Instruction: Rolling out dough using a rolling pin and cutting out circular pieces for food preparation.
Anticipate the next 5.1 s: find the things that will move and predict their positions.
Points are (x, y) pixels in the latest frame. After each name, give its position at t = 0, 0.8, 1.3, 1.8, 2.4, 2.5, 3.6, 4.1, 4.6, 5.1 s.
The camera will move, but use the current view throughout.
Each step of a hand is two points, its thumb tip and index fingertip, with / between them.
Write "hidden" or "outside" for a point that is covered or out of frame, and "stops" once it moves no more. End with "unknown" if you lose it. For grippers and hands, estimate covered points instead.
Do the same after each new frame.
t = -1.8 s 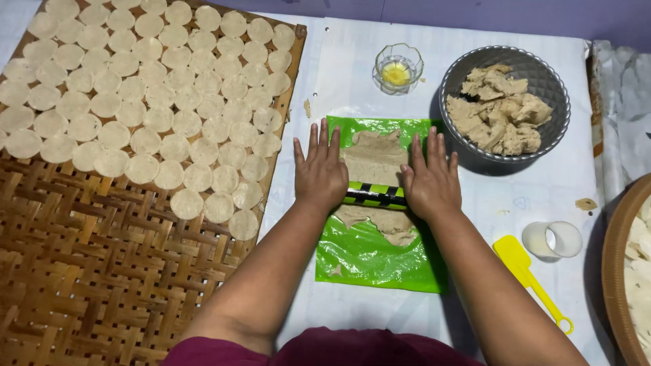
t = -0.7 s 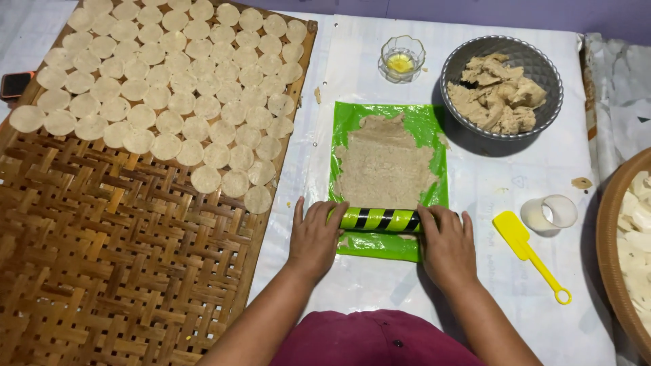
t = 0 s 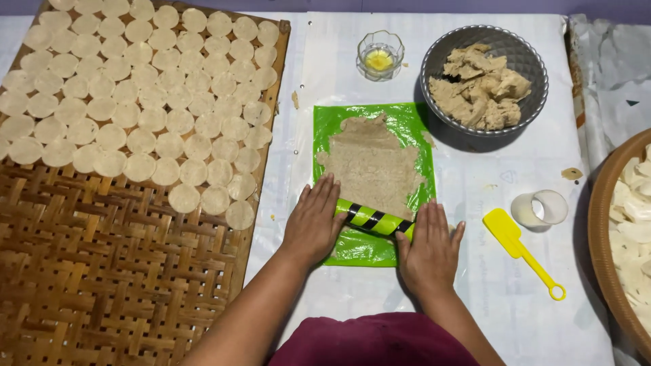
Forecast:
green and black striped rolling pin: (375, 221) (384, 195) (369, 241) (369, 211) (375, 169) (377, 164) (358, 189) (358, 155) (356, 126) (355, 146)
left hand: (348, 212)/(339, 185) (355, 164)/(354, 136) (319, 247)/(329, 220) (334, 217)/(331, 194) (344, 136)/(335, 114) (345, 126)/(336, 104) (332, 200)/(329, 171) (331, 128)/(323, 106) (324, 67)/(315, 46) (319, 116)/(315, 93)
right hand: (398, 231)/(422, 206) (413, 178)/(428, 154) (410, 260)/(417, 228) (395, 228)/(409, 196) (402, 144)/(410, 134) (400, 134)/(412, 124) (386, 198)/(395, 178) (386, 129)/(400, 109) (384, 68)/(402, 44) (381, 117)/(394, 94)

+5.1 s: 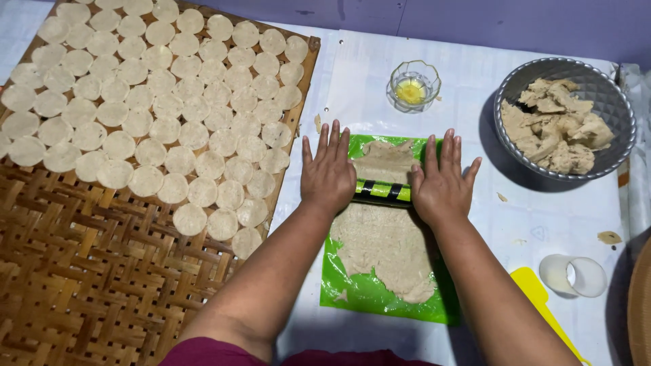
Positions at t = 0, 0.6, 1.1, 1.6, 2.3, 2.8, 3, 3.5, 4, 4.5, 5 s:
green and black striped rolling pin: (384, 193) (387, 215) (384, 227) (381, 262) (383, 275) (381, 313) (378, 332) (394, 264) (409, 217) (403, 241) (401, 240)
left hand: (349, 159)/(345, 131) (352, 174)/(337, 149) (348, 193)/(345, 164) (345, 260)/(339, 226) (352, 241)/(342, 208) (351, 318)/(338, 275) (317, 338)/(336, 310) (354, 265)/(366, 239) (388, 177)/(380, 147) (380, 230)/(375, 198) (363, 259)/(357, 222)
right hand: (416, 165)/(432, 139) (428, 177)/(446, 152) (415, 194)/(425, 169) (408, 263)/(426, 229) (420, 229)/(433, 204) (412, 314)/(424, 278) (419, 347)/(430, 310) (433, 289)/(436, 262) (437, 189)/(455, 164) (422, 246)/(443, 217) (410, 274)/(437, 240)

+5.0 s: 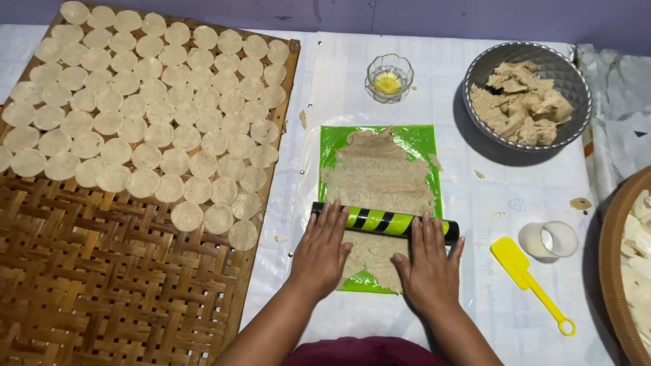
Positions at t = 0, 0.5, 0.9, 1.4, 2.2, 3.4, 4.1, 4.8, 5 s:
green and black striped rolling pin: (384, 222) (378, 172) (374, 145) (374, 179) (369, 188) (383, 187) (371, 142) stops
left hand: (350, 241)/(342, 208) (353, 143)/(343, 118) (347, 92)/(337, 72) (347, 162)/(338, 137) (348, 188)/(341, 162) (340, 191)/(344, 166) (336, 152)/(338, 126) (340, 104)/(330, 86) (335, 118)/(329, 95)
right hand: (396, 253)/(419, 220) (401, 149)/(413, 125) (398, 98)/(411, 69) (391, 173)/(408, 143) (405, 206)/(397, 178) (467, 139)/(486, 122) (397, 160)/(407, 120) (395, 113)/(405, 85) (393, 122)/(407, 97)

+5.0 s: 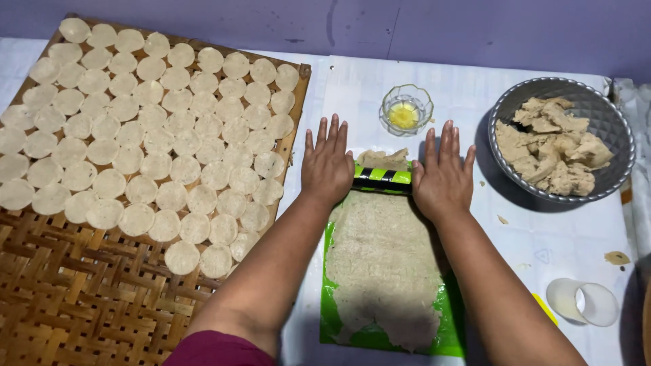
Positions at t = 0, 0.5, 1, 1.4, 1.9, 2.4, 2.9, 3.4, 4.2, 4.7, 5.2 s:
green and black striped rolling pin: (384, 179) (384, 196) (385, 214) (384, 240) (386, 245) (380, 266) (377, 299) (377, 293) (376, 311) (373, 333) outside
left hand: (350, 152)/(344, 124) (348, 171)/(336, 144) (349, 179)/(349, 146) (350, 231)/(345, 200) (360, 192)/(348, 161) (349, 237)/(345, 203) (343, 297)/(338, 261) (348, 285)/(339, 250) (332, 278)/(330, 239) (332, 316)/(325, 278) outside/(317, 351)
right hand: (414, 159)/(431, 130) (421, 179)/(438, 152) (417, 187)/(428, 162) (414, 241)/(430, 210) (418, 198)/(428, 169) (408, 242)/(417, 213) (401, 304)/(420, 268) (399, 289)/(420, 254) (407, 268)/(421, 239) (408, 316)/(422, 281) outside/(424, 348)

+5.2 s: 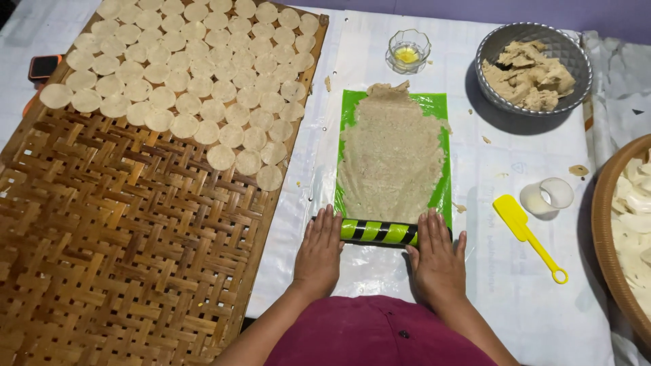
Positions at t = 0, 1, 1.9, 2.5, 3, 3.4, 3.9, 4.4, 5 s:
green and black striped rolling pin: (379, 233) (392, 199) (391, 180) (383, 209) (393, 158) (383, 133) (382, 131) (389, 164) (388, 122)
left hand: (342, 243)/(337, 213) (368, 202)/(357, 174) (368, 163)/(364, 141) (347, 205)/(353, 189) (351, 167)/(358, 142) (363, 109)/(354, 93) (359, 104)/(353, 83) (352, 193)/(352, 161) (374, 110)/(363, 88)
right hand: (409, 247)/(424, 215) (413, 207)/(440, 184) (414, 171)/(428, 149) (419, 226)/(416, 200) (417, 173)/(417, 148) (402, 122)/(421, 102) (400, 112)/(417, 91) (404, 190)/(426, 161) (405, 109)/(418, 89)

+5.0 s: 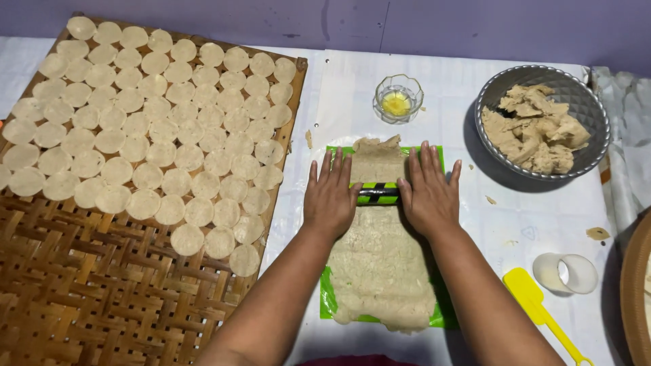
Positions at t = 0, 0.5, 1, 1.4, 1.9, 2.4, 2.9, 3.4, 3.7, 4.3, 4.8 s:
green and black striped rolling pin: (379, 193) (380, 161) (377, 186) (381, 205) (375, 166) (373, 171) (381, 212) (378, 221) (377, 238) (383, 256) (379, 289)
left hand: (363, 184)/(349, 156) (355, 110)/(344, 88) (355, 164)/(344, 139) (354, 212)/(346, 183) (354, 128)/(342, 107) (352, 140)/(340, 116) (351, 235)/(335, 199) (356, 182)/(337, 154) (356, 219)/(338, 188) (360, 207)/(333, 175) (346, 270)/(338, 235)
right hand: (399, 178)/(412, 151) (405, 109)/(421, 80) (397, 167)/(420, 138) (398, 216)/(423, 186) (394, 134)/(411, 109) (392, 147)/(412, 119) (402, 236)/(415, 207) (403, 183)/(419, 160) (399, 221)/(415, 195) (412, 207)/(430, 183) (407, 272)/(420, 242)

